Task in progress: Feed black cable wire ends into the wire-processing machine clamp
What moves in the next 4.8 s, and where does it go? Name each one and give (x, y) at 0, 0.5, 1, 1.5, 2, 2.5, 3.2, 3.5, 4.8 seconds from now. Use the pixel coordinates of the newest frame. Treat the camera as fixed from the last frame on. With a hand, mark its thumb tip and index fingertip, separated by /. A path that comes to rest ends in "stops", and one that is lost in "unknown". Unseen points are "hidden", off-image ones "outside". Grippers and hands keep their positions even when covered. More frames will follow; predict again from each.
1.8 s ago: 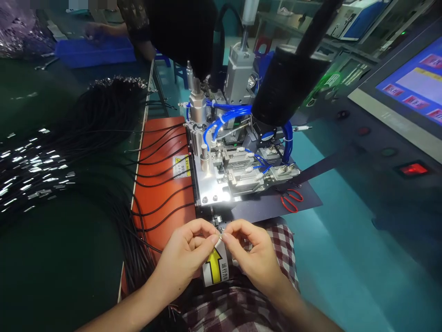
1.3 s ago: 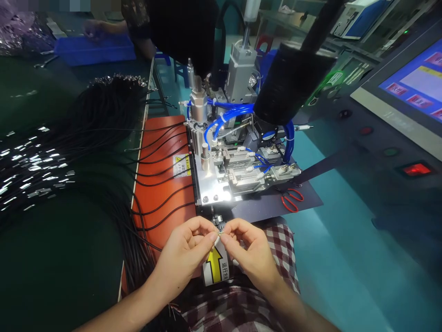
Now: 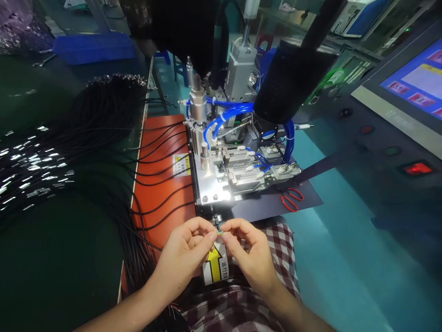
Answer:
black cable with stripped wire ends: (157, 247) (160, 245) (160, 242) (161, 237) stops
left hand: (219, 231)/(214, 239) (222, 237)/(219, 241) (209, 228)/(217, 229) (206, 227)/(215, 223) (206, 226)/(216, 222) (208, 228)/(216, 223) stops
right hand: (223, 234)/(221, 235) (223, 235)/(227, 244) (226, 219)/(230, 227) (225, 215)/(227, 221) (226, 214)/(229, 220) (227, 216)/(228, 222) (228, 217)/(229, 223) (229, 216)/(230, 222) (230, 215)/(229, 214)

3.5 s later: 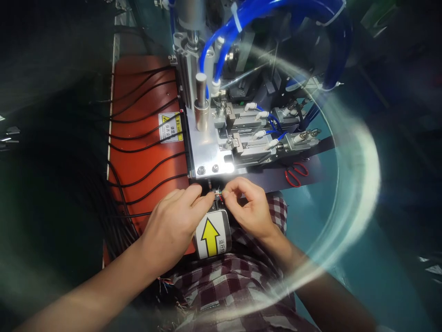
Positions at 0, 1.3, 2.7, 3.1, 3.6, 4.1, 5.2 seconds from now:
right hand: (227, 192)/(228, 199) (229, 191)/(227, 190) (223, 189)/(225, 195) (222, 189)/(220, 191) (223, 186)/(226, 195) (227, 195)/(226, 204) (220, 185)/(224, 197)

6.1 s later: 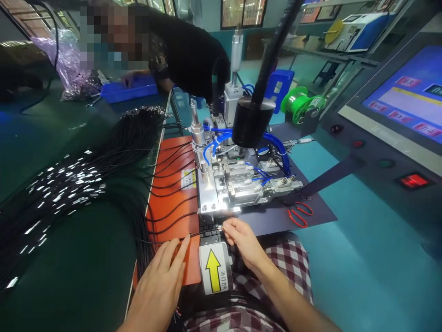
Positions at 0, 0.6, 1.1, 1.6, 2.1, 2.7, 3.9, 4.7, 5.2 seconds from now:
black cable with stripped wire ends: (164, 242) (166, 233) (177, 220) stops
black cable with stripped wire ends: hidden hidden (158, 270) (186, 253) (170, 240) stops
left hand: (178, 262)/(189, 237) (176, 255)/(188, 235) (153, 257)/(164, 268) (184, 258)/(190, 264) (218, 241)/(219, 250) (216, 239)/(222, 245) (221, 243)/(224, 237) (221, 237)/(218, 239) (223, 239)/(219, 242)
right hand: (223, 221)/(226, 231) (246, 223)/(243, 235) (249, 231)/(251, 244) (242, 237)/(233, 251) (232, 237)/(231, 247) (235, 233)/(226, 244) (222, 243)/(223, 248) (223, 241)/(223, 241) (224, 239)/(224, 245)

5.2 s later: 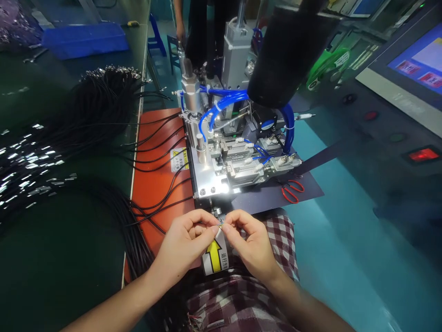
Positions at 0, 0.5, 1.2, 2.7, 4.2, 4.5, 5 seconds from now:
black cable with stripped wire ends: (162, 231) (162, 231) (164, 235) (163, 232) (165, 216) stops
left hand: (225, 226)/(220, 228) (221, 224)/(214, 231) (221, 239)/(220, 241) (222, 227)/(218, 235) (206, 218)/(218, 212) stops
right hand: (224, 224)/(225, 231) (224, 224)/(224, 229) (224, 229)/(227, 235) (221, 229)/(225, 234) (224, 207)/(226, 213) stops

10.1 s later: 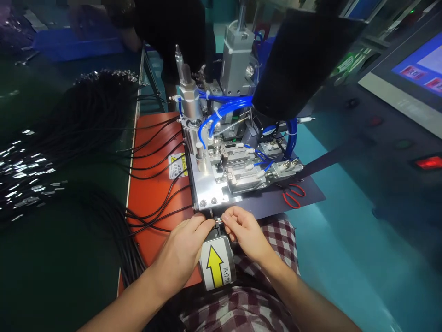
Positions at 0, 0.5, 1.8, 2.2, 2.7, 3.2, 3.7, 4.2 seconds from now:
left hand: (206, 233)/(216, 228) (207, 233)/(217, 230) (205, 235)/(219, 225) (207, 237)/(217, 224) (178, 257)/(191, 232) (171, 262)/(190, 233) stops
right hand: (222, 214)/(227, 224) (222, 215)/(226, 227) (221, 214)/(225, 224) (221, 214)/(226, 225) (221, 215)/(225, 225) (224, 213)/(226, 225) (231, 213)/(234, 224) (240, 218)/(244, 233)

